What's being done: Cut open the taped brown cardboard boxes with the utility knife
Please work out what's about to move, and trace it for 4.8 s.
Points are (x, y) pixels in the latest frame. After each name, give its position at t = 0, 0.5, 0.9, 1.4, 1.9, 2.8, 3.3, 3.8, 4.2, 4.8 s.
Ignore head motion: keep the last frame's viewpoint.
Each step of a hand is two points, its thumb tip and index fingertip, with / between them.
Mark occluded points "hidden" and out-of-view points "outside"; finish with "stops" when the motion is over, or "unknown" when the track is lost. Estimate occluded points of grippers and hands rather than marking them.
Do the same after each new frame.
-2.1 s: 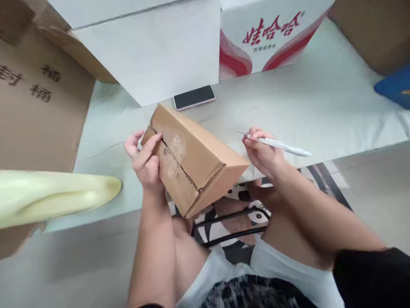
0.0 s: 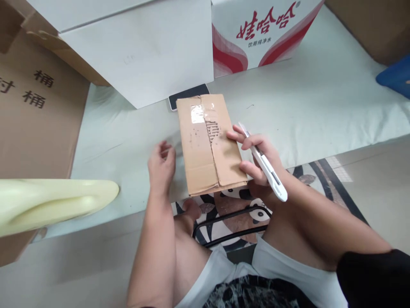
small taped brown cardboard box: (210, 144) (205, 156) (212, 162) (208, 166) stops
white utility knife: (264, 164) (258, 168) (273, 148) (228, 148) (233, 151) (228, 150) (229, 151) (231, 150) (234, 152) (234, 154)
left hand: (175, 149)/(171, 141) (178, 161)/(185, 144) (187, 171)/(194, 154) (186, 165)/(199, 142) stops
right hand: (236, 167)/(241, 154) (230, 167)/(235, 160) (218, 133)/(224, 121) (196, 139)/(196, 138) (203, 142)/(205, 137) (203, 143)/(206, 138) (203, 143)/(206, 137) (204, 143)/(206, 139) (208, 144)/(207, 140) (207, 146)/(208, 142)

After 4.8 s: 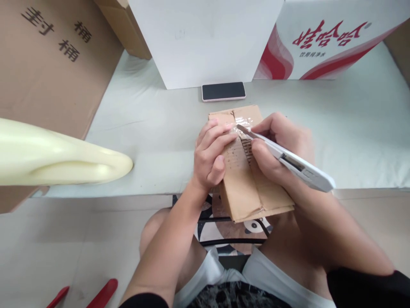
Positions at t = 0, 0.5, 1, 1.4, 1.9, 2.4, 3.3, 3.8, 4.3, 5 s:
white utility knife: (287, 159) (284, 159) (293, 165) (300, 169) (324, 180) (342, 174) (322, 187) (331, 183) (331, 185) (329, 186)
left hand: (224, 158)/(238, 138) (224, 158)/(237, 138) (224, 157)/(237, 139) (223, 158)/(236, 139) (225, 157)/(238, 139) (229, 152)/(236, 138) (229, 154)/(233, 136) (225, 149)/(237, 136) (227, 154)/(236, 144) (231, 154)/(238, 141)
right hand: (255, 144)/(255, 140) (252, 144)/(251, 141) (254, 150)/(255, 148) (260, 154)/(258, 156) (272, 157)/(269, 160) (290, 153)/(295, 161) (279, 172)/(281, 177) (290, 160)/(292, 158) (289, 166)/(290, 160) (288, 166)/(287, 164)

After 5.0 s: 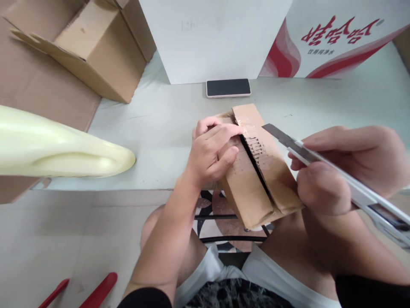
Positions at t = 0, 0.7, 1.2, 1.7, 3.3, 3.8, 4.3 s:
small taped brown cardboard box: (257, 168) (211, 133) (226, 124) (226, 120) (223, 120) (224, 136) (208, 112)
white utility knife: (343, 181) (299, 137) (298, 142) (288, 138) (309, 129) (322, 129) (309, 127)
right hand: (300, 161)/(297, 159) (283, 119)/(276, 129) (273, 145)/(279, 128) (259, 140)/(277, 129) (281, 119)/(297, 124) (292, 117)/(306, 121) (280, 120)/(301, 114)

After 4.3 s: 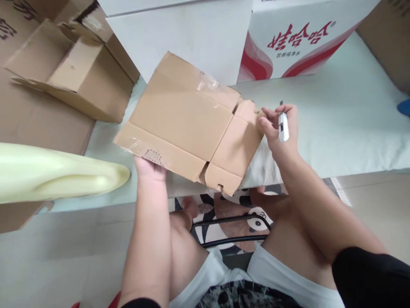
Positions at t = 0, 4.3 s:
small taped brown cardboard box: (189, 124) (202, 165)
white utility knife: (283, 125) (335, 159)
left hand: (127, 129)/(149, 122) (127, 142)/(141, 133)
right hand: (256, 122)/(274, 114) (286, 152)/(279, 180)

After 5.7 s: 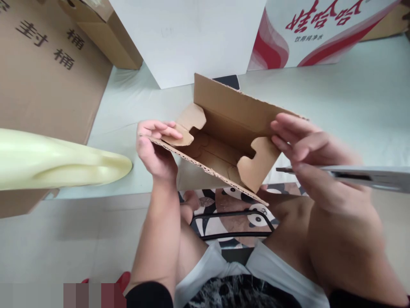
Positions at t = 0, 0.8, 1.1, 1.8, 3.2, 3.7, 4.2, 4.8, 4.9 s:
small taped brown cardboard box: (221, 141) (223, 146) (225, 148) hidden (234, 135) (231, 133) (232, 133) (250, 133) (256, 133)
white utility knife: (352, 176) (329, 182) (319, 187) hidden hidden (316, 172) (307, 166) (369, 178) (363, 185)
left hand: (142, 136)/(160, 133) (183, 131)/(163, 112) (180, 131)/(185, 120) unknown
right hand: (288, 163)/(291, 168) (278, 170)/(270, 177) (277, 185)/(275, 193) (249, 183)/(245, 166) unknown

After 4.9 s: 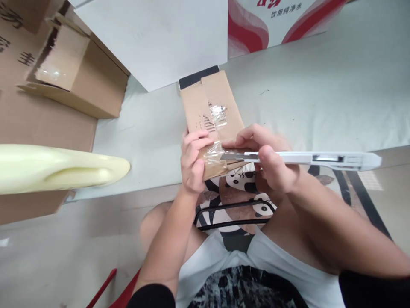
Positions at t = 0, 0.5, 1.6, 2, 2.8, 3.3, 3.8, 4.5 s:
small taped brown cardboard box: (214, 122) (223, 125) (220, 139) (221, 133) (218, 130) (217, 133) stops
white utility knife: (304, 158) (313, 153) (298, 158) (321, 142) (307, 157) (301, 166) (297, 166) (293, 164)
left hand: (198, 161)/(212, 144) (208, 164)/(214, 143) (208, 166)/(219, 146) (208, 170)/(218, 149) (206, 169)/(214, 146) (209, 169)/(216, 149) (213, 172)/(220, 150) (213, 171)/(220, 150)
right hand: (255, 147)/(233, 149) (279, 141)/(246, 153) (242, 136)/(245, 145) (248, 136)/(239, 146) (240, 147)/(247, 151) (239, 150)/(244, 154) (237, 151)/(243, 153) (235, 151)/(242, 153)

